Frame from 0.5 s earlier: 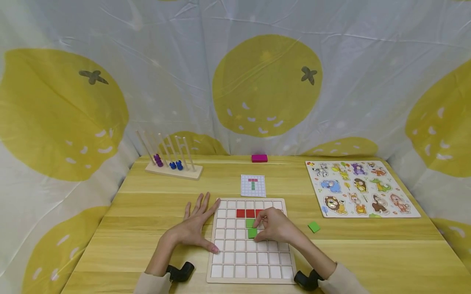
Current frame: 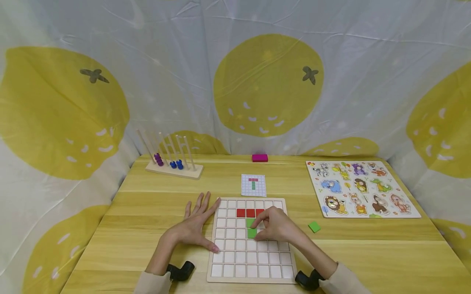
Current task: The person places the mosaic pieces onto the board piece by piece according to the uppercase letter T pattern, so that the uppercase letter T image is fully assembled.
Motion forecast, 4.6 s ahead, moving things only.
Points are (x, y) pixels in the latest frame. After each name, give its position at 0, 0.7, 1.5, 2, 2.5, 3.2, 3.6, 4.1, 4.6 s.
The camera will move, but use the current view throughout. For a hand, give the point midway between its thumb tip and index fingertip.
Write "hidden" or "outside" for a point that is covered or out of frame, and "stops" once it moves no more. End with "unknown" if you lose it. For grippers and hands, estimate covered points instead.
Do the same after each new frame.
green square tile: (315, 227) (315, 227) (315, 227) (315, 227) (315, 227) (314, 226) (312, 225) (290, 222) (260, 238)
right hand: (249, 237) (252, 233) (308, 222) (311, 227) (310, 227) (311, 228) (309, 227) (287, 225) (256, 241)

